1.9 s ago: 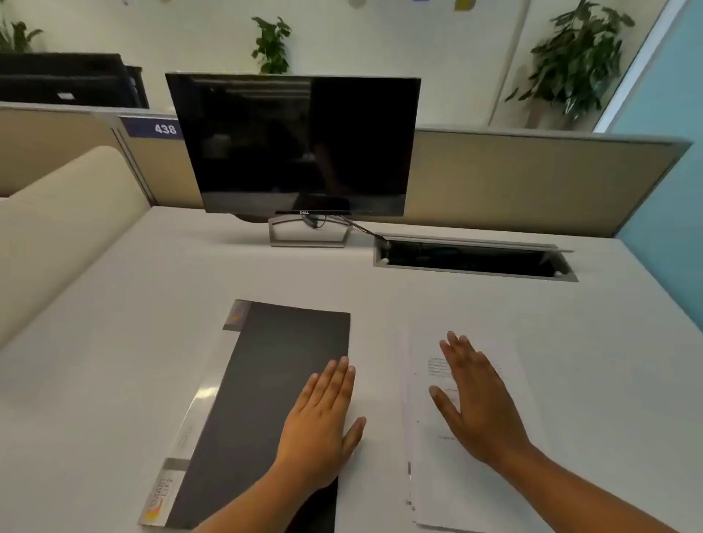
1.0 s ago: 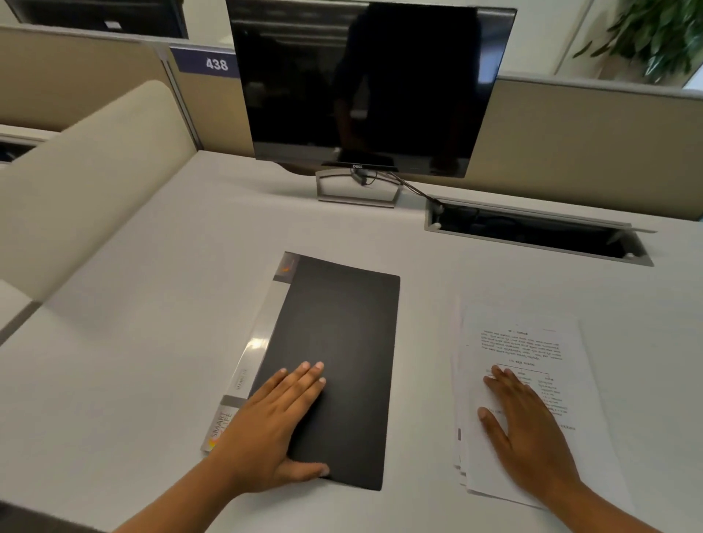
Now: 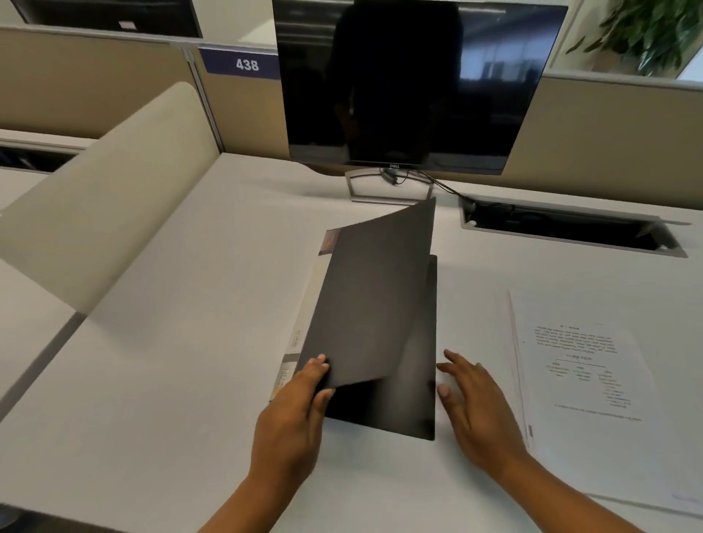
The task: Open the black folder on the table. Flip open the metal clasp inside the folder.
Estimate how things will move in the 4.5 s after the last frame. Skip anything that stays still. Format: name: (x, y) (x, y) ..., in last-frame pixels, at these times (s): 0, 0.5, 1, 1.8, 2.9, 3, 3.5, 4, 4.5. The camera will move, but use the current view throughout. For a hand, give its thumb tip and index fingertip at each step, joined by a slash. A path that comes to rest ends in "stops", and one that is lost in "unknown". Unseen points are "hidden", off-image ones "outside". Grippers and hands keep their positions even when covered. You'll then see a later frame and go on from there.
black folder: (362, 330) (301, 320) (325, 346) (332, 358) stops
left hand: (327, 383)/(327, 359) (212, 362)/(237, 371) (237, 425)/(251, 441) (348, 380)/(327, 345) (356, 362)/(343, 322) (357, 362)/(342, 323) (360, 361)/(342, 324) (357, 325)/(346, 335) (347, 308)/(340, 315)
right hand: (443, 383)/(437, 361) (409, 417)/(407, 374) (448, 440)/(445, 395) (432, 424)/(431, 385) (433, 422)/(431, 386) (434, 421)/(431, 385) (440, 417)/(432, 386) stops

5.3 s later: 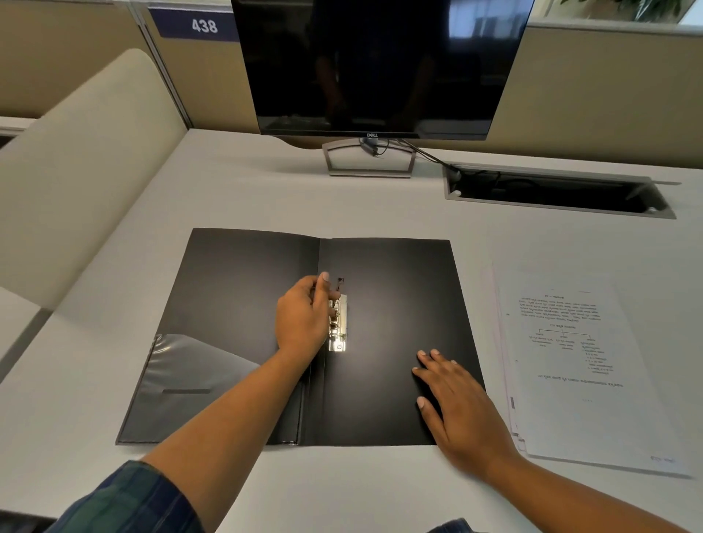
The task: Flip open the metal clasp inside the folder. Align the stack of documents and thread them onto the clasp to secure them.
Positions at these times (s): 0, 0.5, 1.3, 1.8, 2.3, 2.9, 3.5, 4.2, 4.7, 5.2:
black folder: (312, 337) (312, 337) (312, 337) (312, 337) (312, 337) (312, 337) (323, 337) (398, 348) stops
stack of printed documents: (576, 365) (576, 365) (576, 365) (578, 367) (578, 360) (546, 359) (502, 335) (521, 337) (556, 284) (586, 297)
metal folder clasp: (337, 322) (341, 318) (342, 314) (342, 314) (342, 314) (342, 314) (355, 306) (422, 315) hidden hidden
left hand: (323, 272)/(334, 288) (349, 303)/(345, 292) (556, 392)/(544, 348) (539, 333)/(519, 337) (546, 331)/(522, 318) (485, 337)/(474, 325) (362, 320)/(348, 317) (434, 332)/(418, 334) (508, 259)/(503, 243) (567, 220)/(567, 235)
right hand: (419, 396)/(414, 363) (416, 398)/(413, 364) (610, 355)/(625, 339) (598, 388)/(635, 359) (600, 387)/(636, 359) (591, 345)/(580, 330) (552, 330)/(545, 316) (575, 331)/(572, 318) (622, 290)/(612, 270) (641, 289)/(656, 245)

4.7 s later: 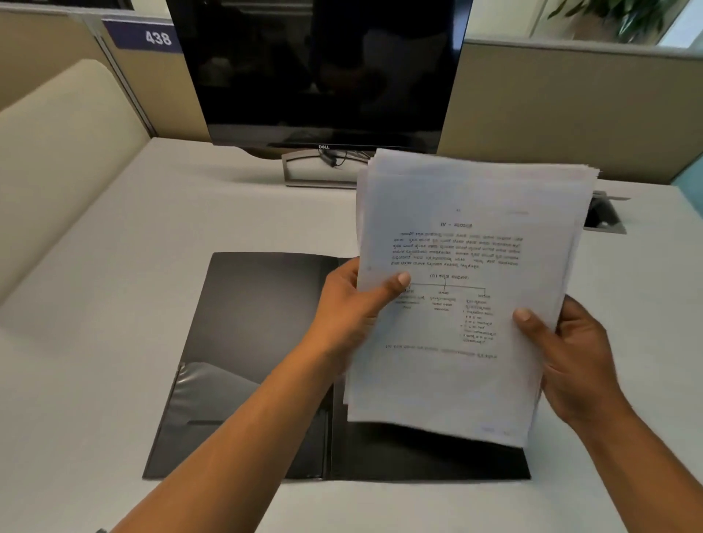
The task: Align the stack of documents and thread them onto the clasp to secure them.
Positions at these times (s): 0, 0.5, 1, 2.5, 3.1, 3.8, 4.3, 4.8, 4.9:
stack of printed documents: (459, 302) (464, 318) (478, 310) (421, 363) stops
left hand: (408, 277)/(407, 261) (409, 244)/(435, 257) (429, 281)/(441, 258) (349, 345)/(344, 340) (342, 345)/(356, 326) (346, 339)/(353, 325) (344, 341)/(351, 325) (345, 349)/(350, 325) (345, 350)/(350, 325)
right hand: (520, 310)/(516, 289) (529, 310)/(544, 265) (534, 304)/(543, 276) (460, 339)/(457, 333) (465, 331)/(469, 325) (472, 284)/(467, 276) (475, 376)/(490, 385) (505, 446)/(503, 439) (505, 432)/(510, 429)

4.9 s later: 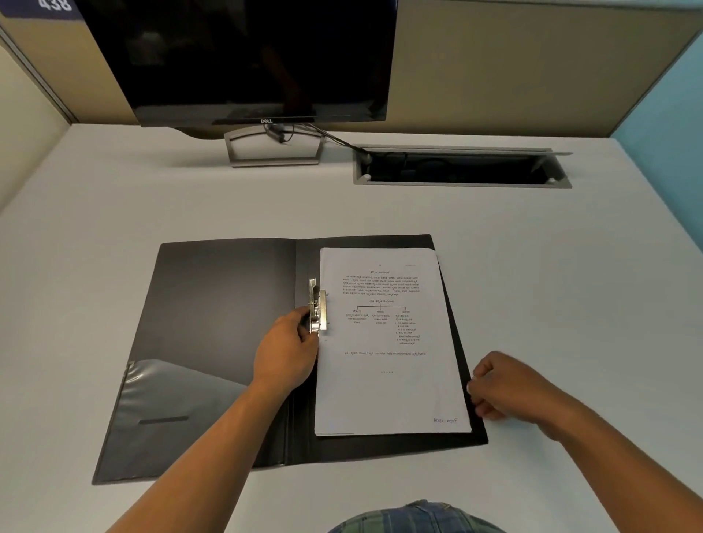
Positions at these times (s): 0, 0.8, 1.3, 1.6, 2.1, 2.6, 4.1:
left hand: (309, 331)/(312, 305) (306, 329)/(311, 304) (311, 328)/(311, 305) (310, 329)/(311, 305) (308, 328)/(310, 305) (308, 328)/(312, 306) (307, 295)/(311, 275)
right hand: (469, 388)/(474, 385) (443, 269)/(423, 254) (443, 274)/(438, 258) (449, 289)/(443, 275) (468, 401)/(462, 395) (450, 311)/(448, 299) (433, 324)/(441, 305)

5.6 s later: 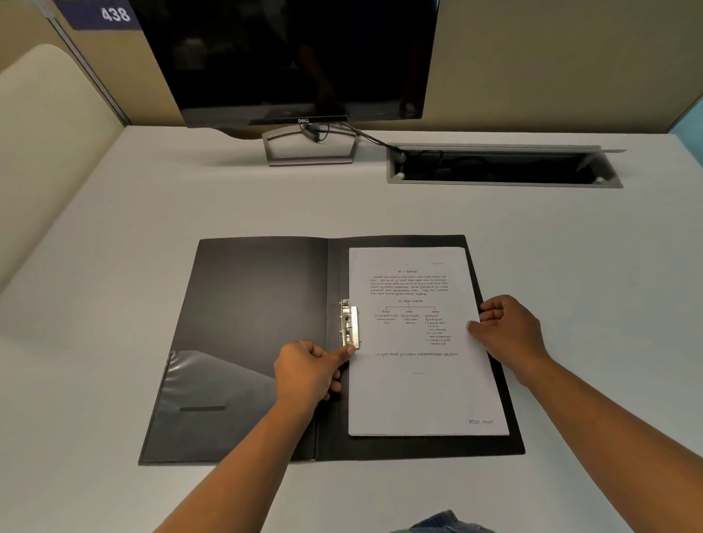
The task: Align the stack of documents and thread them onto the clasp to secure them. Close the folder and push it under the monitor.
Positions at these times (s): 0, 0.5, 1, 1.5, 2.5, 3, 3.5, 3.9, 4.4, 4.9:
black folder: (327, 345) (327, 345) (327, 345) (327, 345) (335, 353) (439, 349) (432, 350) (437, 359) (397, 309) (280, 242)
metal folder clasp: (349, 325) (349, 323) (350, 322) (350, 326) (359, 339) hidden hidden hidden hidden hidden
left hand: (354, 345)/(330, 363) (354, 347)/(334, 367) (352, 346)/(332, 364) (336, 335)/(331, 360) (187, 294)/(186, 288) (438, 396)/(412, 360) (407, 403)/(379, 357) (387, 375)/(377, 383) (326, 324)/(327, 328) (218, 250)/(222, 257)
right hand: (466, 323)/(481, 309) (467, 322)/(480, 309) (466, 322)/(480, 309) (468, 317)/(477, 295) (468, 323)/(479, 299) (529, 302)/(495, 318) (481, 360)/(489, 331) (487, 354)/(492, 330) (480, 302)/(463, 308) (363, 240)/(352, 251)

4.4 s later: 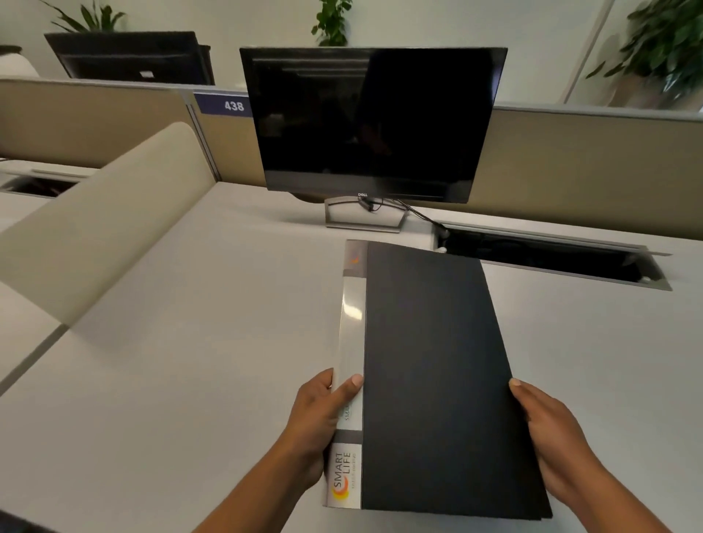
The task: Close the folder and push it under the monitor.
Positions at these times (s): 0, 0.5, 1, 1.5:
black folder: (428, 374) (333, 296) (315, 295) (315, 295)
left hand: (362, 377)/(360, 381) (278, 295)/(279, 301) (271, 292)/(264, 307) (271, 289)/(257, 288)
right hand: (511, 382)/(493, 386) (402, 304)/(391, 313) (373, 304)/(367, 308) (365, 305)/(367, 306)

